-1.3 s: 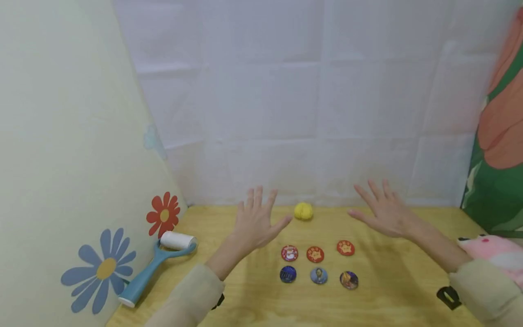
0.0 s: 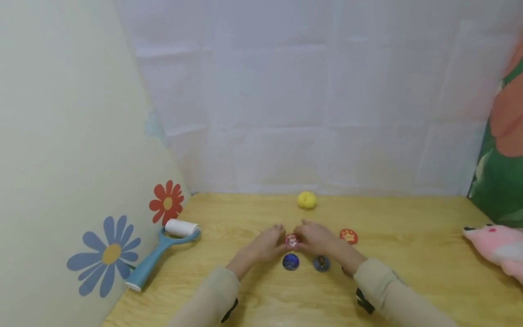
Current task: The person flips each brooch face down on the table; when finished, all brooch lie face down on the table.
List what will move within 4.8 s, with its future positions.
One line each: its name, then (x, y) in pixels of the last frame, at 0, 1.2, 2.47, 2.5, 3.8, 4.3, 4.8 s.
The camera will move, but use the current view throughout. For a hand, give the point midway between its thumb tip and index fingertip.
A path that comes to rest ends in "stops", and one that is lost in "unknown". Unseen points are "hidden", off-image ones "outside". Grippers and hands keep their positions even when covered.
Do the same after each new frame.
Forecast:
left hand: (272, 240) (271, 241) (271, 238) (271, 238) (271, 236) (278, 237) (290, 241)
right hand: (277, 239) (276, 241) (279, 238) (279, 238) (275, 237) (286, 233) (302, 240)

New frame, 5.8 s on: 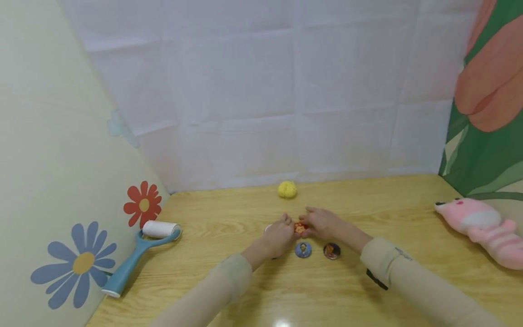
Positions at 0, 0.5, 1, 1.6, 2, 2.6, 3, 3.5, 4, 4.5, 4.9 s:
red brooch with yellow star: hidden hidden hidden hidden hidden hidden hidden (327, 221) (327, 224) (327, 225) (318, 213)
left hand: (278, 228) (276, 227) (274, 223) (277, 223) (277, 224) (278, 225) (287, 220) (300, 225) (303, 233) (306, 230) (298, 219)
right hand: (282, 227) (284, 222) (287, 219) (283, 220) (282, 225) (283, 227) (294, 217) (308, 220) (308, 223) (308, 225) (299, 213)

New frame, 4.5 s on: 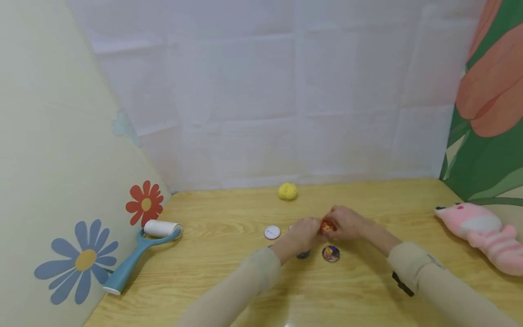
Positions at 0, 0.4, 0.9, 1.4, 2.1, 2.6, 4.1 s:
red brooch with yellow star: (327, 227) (317, 215) (309, 203) stops
left hand: (306, 232) (298, 221) (292, 207) (289, 209) (286, 204) (288, 206) (292, 208)
right hand: (307, 227) (299, 215) (292, 203) (288, 205) (291, 203) (291, 202) (298, 203)

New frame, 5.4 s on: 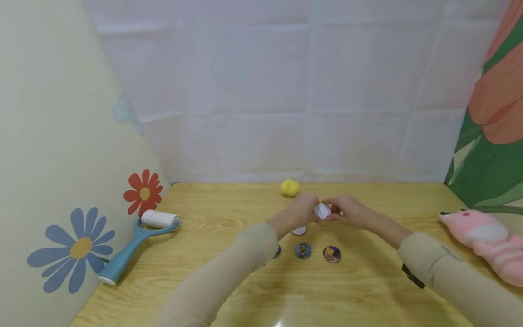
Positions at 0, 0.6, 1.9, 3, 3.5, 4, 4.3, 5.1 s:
red brooch with yellow star: (322, 211) (326, 221) (327, 227) stops
dark blue brooch: (276, 251) (276, 251) (276, 251) (272, 252) (273, 252) (275, 230) (278, 214) (278, 206)
left hand: (302, 217) (304, 227) (253, 244) (257, 252) (259, 252) (260, 231) (261, 217) (263, 206)
right hand: (307, 211) (312, 219) (270, 237) (259, 253) (260, 252) (261, 230) (264, 214) (266, 209)

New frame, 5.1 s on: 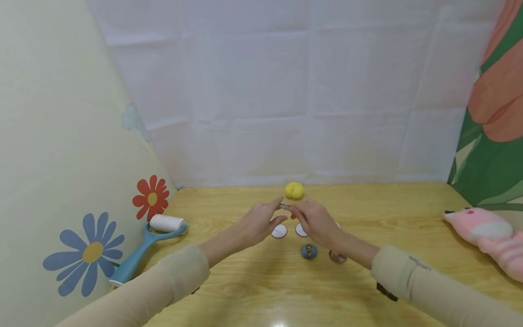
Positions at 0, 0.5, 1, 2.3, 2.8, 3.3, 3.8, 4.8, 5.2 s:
dark blue brooch: (285, 206) (286, 211) (282, 220) (282, 254) (285, 256) hidden hidden (283, 256) (283, 256)
light blue brooch with figure: (309, 251) (309, 251) (309, 251) hidden hidden (311, 253) (314, 254) (313, 221) (310, 213)
left hand: (270, 208) (270, 213) (265, 224) (265, 257) (272, 257) (294, 259) (295, 259) (293, 225) (292, 216)
right hand: (272, 210) (274, 211) (268, 219) (268, 252) (276, 248) (296, 254) (300, 253) (295, 222) (292, 213)

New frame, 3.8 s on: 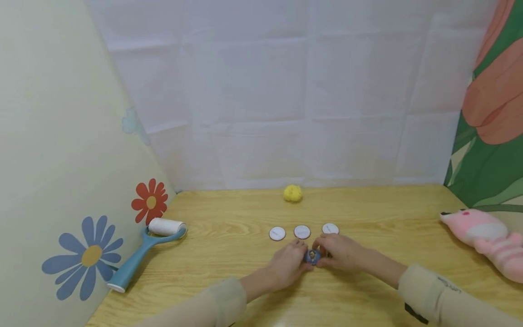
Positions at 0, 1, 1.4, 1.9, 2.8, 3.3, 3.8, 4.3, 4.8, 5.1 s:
light blue brooch with figure: (312, 256) (310, 223) (307, 215) (310, 214) (309, 228) (304, 230) (308, 245) (309, 255) (314, 257) hidden
left hand: (293, 261) (291, 227) (290, 218) (291, 217) (292, 231) (288, 236) (291, 251) (290, 259) (297, 258) (309, 266)
right hand: (298, 255) (293, 224) (290, 215) (293, 219) (291, 223) (289, 230) (293, 246) (294, 254) (299, 248) (314, 254)

